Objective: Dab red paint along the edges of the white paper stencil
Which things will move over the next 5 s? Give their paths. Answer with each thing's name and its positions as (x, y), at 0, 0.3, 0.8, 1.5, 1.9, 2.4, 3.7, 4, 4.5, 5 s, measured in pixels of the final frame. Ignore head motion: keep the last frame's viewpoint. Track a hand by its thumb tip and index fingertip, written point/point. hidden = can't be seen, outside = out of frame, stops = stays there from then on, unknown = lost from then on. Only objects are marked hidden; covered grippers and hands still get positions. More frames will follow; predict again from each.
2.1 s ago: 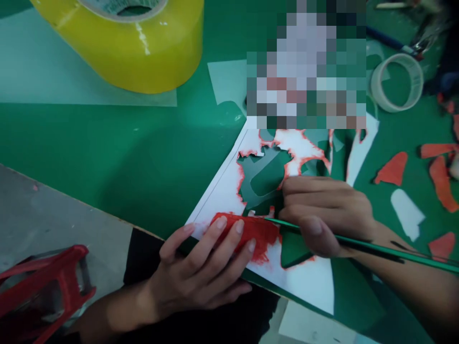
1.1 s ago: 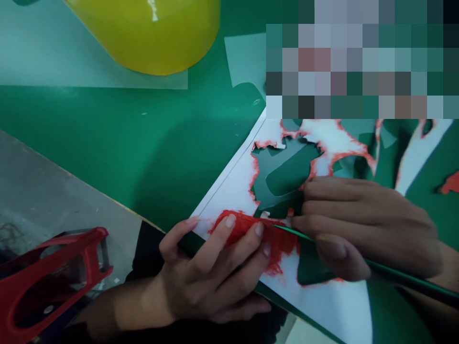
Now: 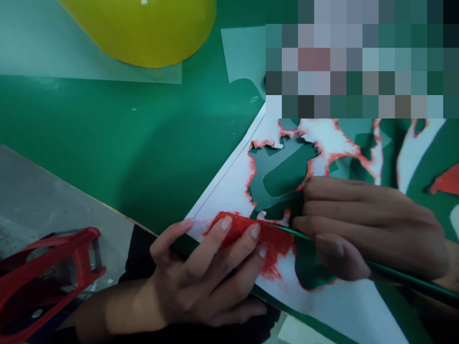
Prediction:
green and black pen-like tool: (374, 268) (376, 269) (378, 270) (385, 272) (384, 274) (384, 274) (388, 272) (388, 269) (382, 266) (399, 260)
right hand: (316, 232)/(308, 252) (315, 232)/(317, 257) (314, 233)/(319, 258) (318, 236)/(325, 260) (320, 237)/(316, 249) (325, 235)/(317, 250) (334, 233)/(339, 256) (343, 236)/(341, 260) (340, 230)/(325, 243) (348, 247)/(328, 268)

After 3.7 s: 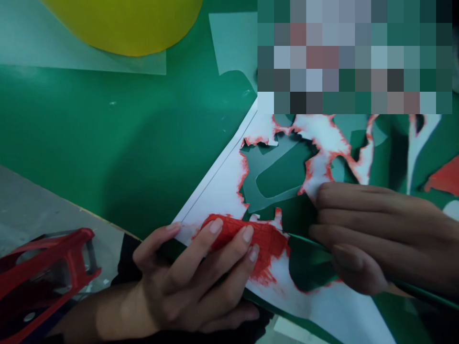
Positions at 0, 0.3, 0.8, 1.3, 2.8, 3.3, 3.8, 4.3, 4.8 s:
green and black pen-like tool: (384, 277) (384, 275) (378, 271) (398, 268) (306, 233) (307, 232) (307, 234) (306, 245) (309, 244)
white paper stencil with red-painted cutouts: (311, 187) (310, 187) (310, 186) (309, 188) (302, 189) stops
left hand: (252, 311)/(250, 258) (253, 309)/(246, 253) (252, 309)/(246, 254) (254, 311)/(255, 247) (250, 313)/(252, 251) stops
right hand: (328, 236)/(333, 259) (338, 240)/(336, 264) (335, 233)/(319, 245) (343, 255)/(322, 272) (242, 203)/(280, 238) (242, 205)/(281, 238) (238, 204)/(280, 238) (239, 214)/(278, 242) (240, 213)/(279, 239)

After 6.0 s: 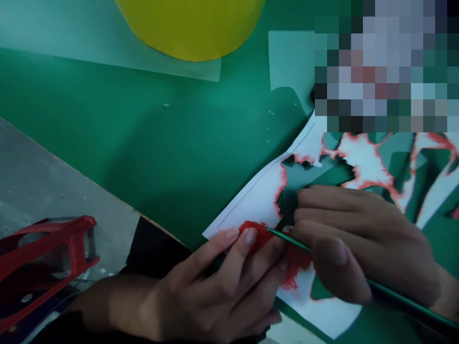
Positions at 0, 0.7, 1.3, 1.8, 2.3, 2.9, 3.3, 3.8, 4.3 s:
white paper stencil with red-painted cutouts: (334, 204) (333, 203) (332, 205) (349, 203) (343, 215) (387, 247) (403, 251) stops
left hand: (274, 320)/(280, 262) (275, 321)/(280, 262) (276, 325)/(283, 263) (273, 311)/(281, 260) (265, 298)/(284, 263) outside outside outside outside
right hand: (297, 227)/(326, 270) (294, 231)/(325, 270) (328, 231)/(353, 283) outside/(377, 252) unknown

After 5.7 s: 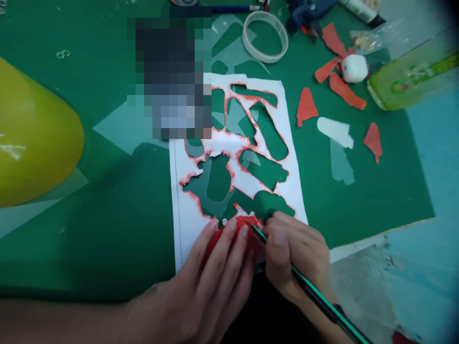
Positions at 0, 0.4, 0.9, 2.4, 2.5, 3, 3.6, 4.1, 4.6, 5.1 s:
green and black pen-like tool: (307, 285) (300, 281) (296, 280) (290, 281) (289, 281) (290, 280) (289, 279) (290, 277) (288, 282) (283, 285)
left hand: (237, 295)/(254, 255) (239, 296)/(253, 250) (233, 298)/(251, 249) (242, 292)/(237, 267) stops
right hand: (270, 233)/(279, 266) (264, 228)/(271, 261) (265, 229)/(268, 260) (262, 231)/(265, 261) (264, 230)/(265, 261) (263, 231)/(266, 259) (264, 232)/(267, 260) (264, 232)/(264, 258) (269, 239)/(265, 269) (267, 238)/(258, 265)

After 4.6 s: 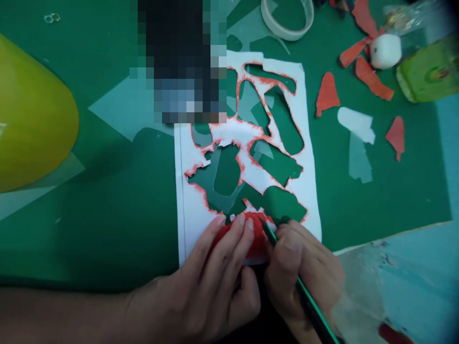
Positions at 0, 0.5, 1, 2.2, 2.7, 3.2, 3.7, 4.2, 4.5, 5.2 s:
green and black pen-like tool: (300, 285) (294, 287) (297, 288) (355, 309) (316, 286) (315, 284) (313, 284) (312, 283) (311, 283) (340, 291)
white paper stencil with red-painted cutouts: (244, 157) (245, 156) (246, 157) (257, 150) stops
left hand: (250, 292)/(242, 265) (250, 295)/(243, 267) (249, 294)/(241, 268) (248, 288)/(266, 233) (251, 284)/(268, 229) (249, 284)/(270, 229) (249, 283)/(270, 229) (248, 284)/(269, 229) (248, 283)/(268, 229) (247, 284)/(264, 230)
right hand: (280, 238)/(274, 269) (277, 236)/(266, 264) (277, 234)/(267, 269) (315, 225)/(294, 258) (293, 225)/(280, 252) (294, 226)/(280, 249) (292, 226)/(278, 254) (291, 228)/(282, 258) (293, 230)/(284, 259) (314, 235)/(297, 269)

